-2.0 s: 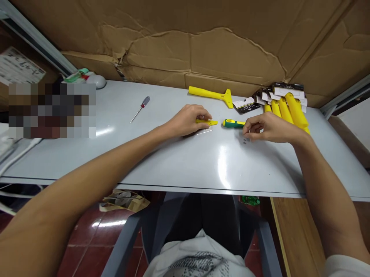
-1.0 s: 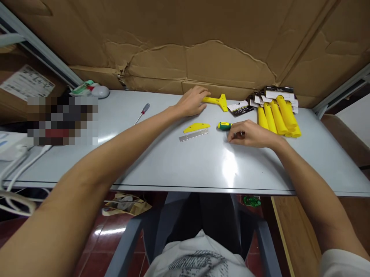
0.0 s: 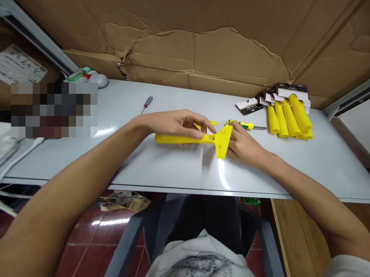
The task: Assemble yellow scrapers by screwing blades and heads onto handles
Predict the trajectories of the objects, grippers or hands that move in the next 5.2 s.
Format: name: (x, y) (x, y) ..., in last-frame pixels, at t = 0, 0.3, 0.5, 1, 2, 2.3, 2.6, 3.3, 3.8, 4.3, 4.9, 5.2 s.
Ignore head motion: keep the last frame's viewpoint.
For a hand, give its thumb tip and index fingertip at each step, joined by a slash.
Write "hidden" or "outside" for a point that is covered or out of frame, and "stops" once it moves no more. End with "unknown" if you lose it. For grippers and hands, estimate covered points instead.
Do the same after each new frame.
yellow scraper handle: (195, 139) (191, 154) (187, 157) (189, 160) (193, 141) (193, 142) (194, 141) (201, 143) (198, 141) (197, 140) stops
metal scraper blade: (213, 139) (217, 140) (219, 140) (228, 116) (230, 142) (229, 144) (227, 140) (230, 138) (232, 133) (225, 140) (228, 137) (228, 136)
left hand: (206, 138)/(214, 135) (205, 151)/(214, 148) (206, 149)/(215, 145) (192, 175)/(216, 154) (230, 146)/(225, 148) (232, 155)/(223, 159) (237, 156)/(223, 156) (230, 154)/(220, 153) (213, 151)/(215, 126) (209, 140)/(220, 133) (214, 137)/(222, 135) (214, 135)/(221, 134)
right hand: (219, 146)/(214, 143) (225, 141)/(217, 137) (227, 143)/(218, 138) (234, 125)/(237, 125) (230, 130)/(236, 134) (231, 130)/(235, 141) (228, 136)/(229, 137) (233, 132)/(233, 136) (227, 126)/(236, 126) (220, 138)/(228, 131) (220, 133)/(228, 140) (221, 130)/(228, 137)

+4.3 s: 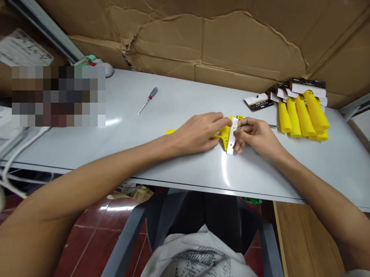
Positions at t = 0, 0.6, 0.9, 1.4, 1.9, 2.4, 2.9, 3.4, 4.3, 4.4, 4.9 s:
yellow scraper handle: (202, 135) (205, 132) (204, 133) (205, 133) (204, 134) (201, 132) (185, 103) (184, 113) (200, 121) (200, 121) (202, 124)
yellow scraper clamp plate: (211, 118) (211, 118) (211, 118) (211, 118) (211, 118) (209, 120) (207, 122) (224, 140) (240, 125) (238, 124) (234, 127)
metal scraper blade: (232, 136) (237, 133) (236, 132) (238, 132) (235, 135) (233, 130) (210, 94) (215, 114) (234, 123) (234, 122) (240, 129)
left hand: (215, 136)/(227, 129) (220, 133)/(229, 131) (220, 131)/(228, 129) (223, 133)/(231, 131) (220, 136)/(234, 132) (217, 134)/(230, 129) (199, 101)/(207, 96) (203, 116)/(211, 116) (214, 126)/(235, 126) (215, 127)/(234, 128) (218, 129)/(227, 132)
right hand: (227, 134)/(235, 127) (228, 128)/(236, 136) (229, 126)/(235, 133) (230, 123)/(238, 133) (227, 127)/(235, 134) (239, 121)/(244, 136) (218, 142)/(211, 125) (229, 138)/(221, 137) (237, 125)/(241, 118) (237, 126)/(239, 120) (229, 127)/(238, 126)

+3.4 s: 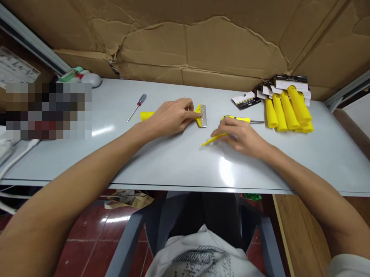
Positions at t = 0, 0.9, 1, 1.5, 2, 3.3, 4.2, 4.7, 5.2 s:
yellow scraper handle: (173, 116) (188, 123) (188, 123) (190, 125) (193, 132) (197, 136) (196, 136) (193, 134) (187, 135)
yellow scraper clamp plate: (214, 139) (226, 124) (225, 123) (221, 126) (218, 130) (222, 137) (221, 136) (218, 134) (215, 135)
metal scraper blade: (204, 115) (222, 122) (221, 121) (227, 127) (224, 130) (228, 139) (226, 138) (223, 135) (221, 136)
left hand: (193, 118)/(201, 117) (202, 127)/(223, 126) (203, 128)/(221, 127) (206, 129)/(215, 131) (222, 135)/(218, 116) (216, 141)/(220, 133) (221, 140)/(215, 131) (222, 139)/(215, 131) (216, 139)/(216, 132)
right hand: (218, 137)/(211, 137) (222, 124)/(227, 118) (221, 125)/(226, 119) (215, 127)/(226, 125) (213, 132)/(224, 132) (220, 131)/(222, 131) (221, 130)/(224, 137) (217, 136)/(226, 135) (247, 139)/(245, 139)

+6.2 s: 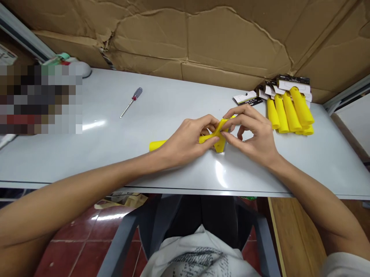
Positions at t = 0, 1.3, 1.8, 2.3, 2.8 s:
yellow scraper handle: (191, 142) (190, 127) stops
green and yellow screwdriver: (230, 119) (230, 119) (278, 89) (258, 105) (256, 106)
left hand: (224, 138)/(223, 132) (215, 132)/(213, 130) (213, 138)/(211, 140) (215, 145)/(208, 143) (216, 147)/(208, 144)
right hand: (224, 133)/(224, 132) (244, 119)/(239, 110) (258, 99)/(278, 63) (248, 107)/(265, 70) (247, 110)/(261, 69)

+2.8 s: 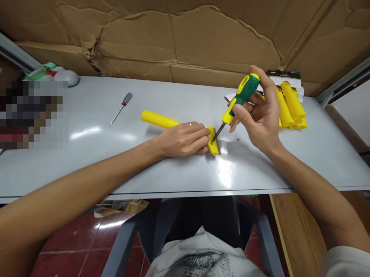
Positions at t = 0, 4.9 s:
yellow scraper handle: (180, 128) (186, 136)
green and yellow screwdriver: (238, 104) (212, 116)
right hand: (233, 108)/(247, 66) (231, 135)/(249, 79)

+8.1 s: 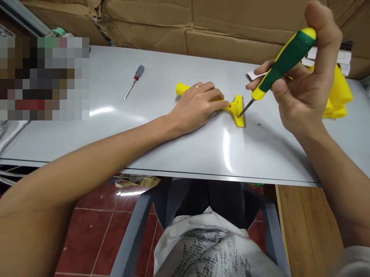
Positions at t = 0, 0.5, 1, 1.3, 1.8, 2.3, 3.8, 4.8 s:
right hand: (269, 101)/(309, 16) (271, 109)/(315, 23) (262, 95)/(305, 23) (258, 100)/(309, 32) (258, 104)/(300, 31) (261, 98)/(290, 33) (255, 98)/(297, 27) (267, 99)/(294, 35)

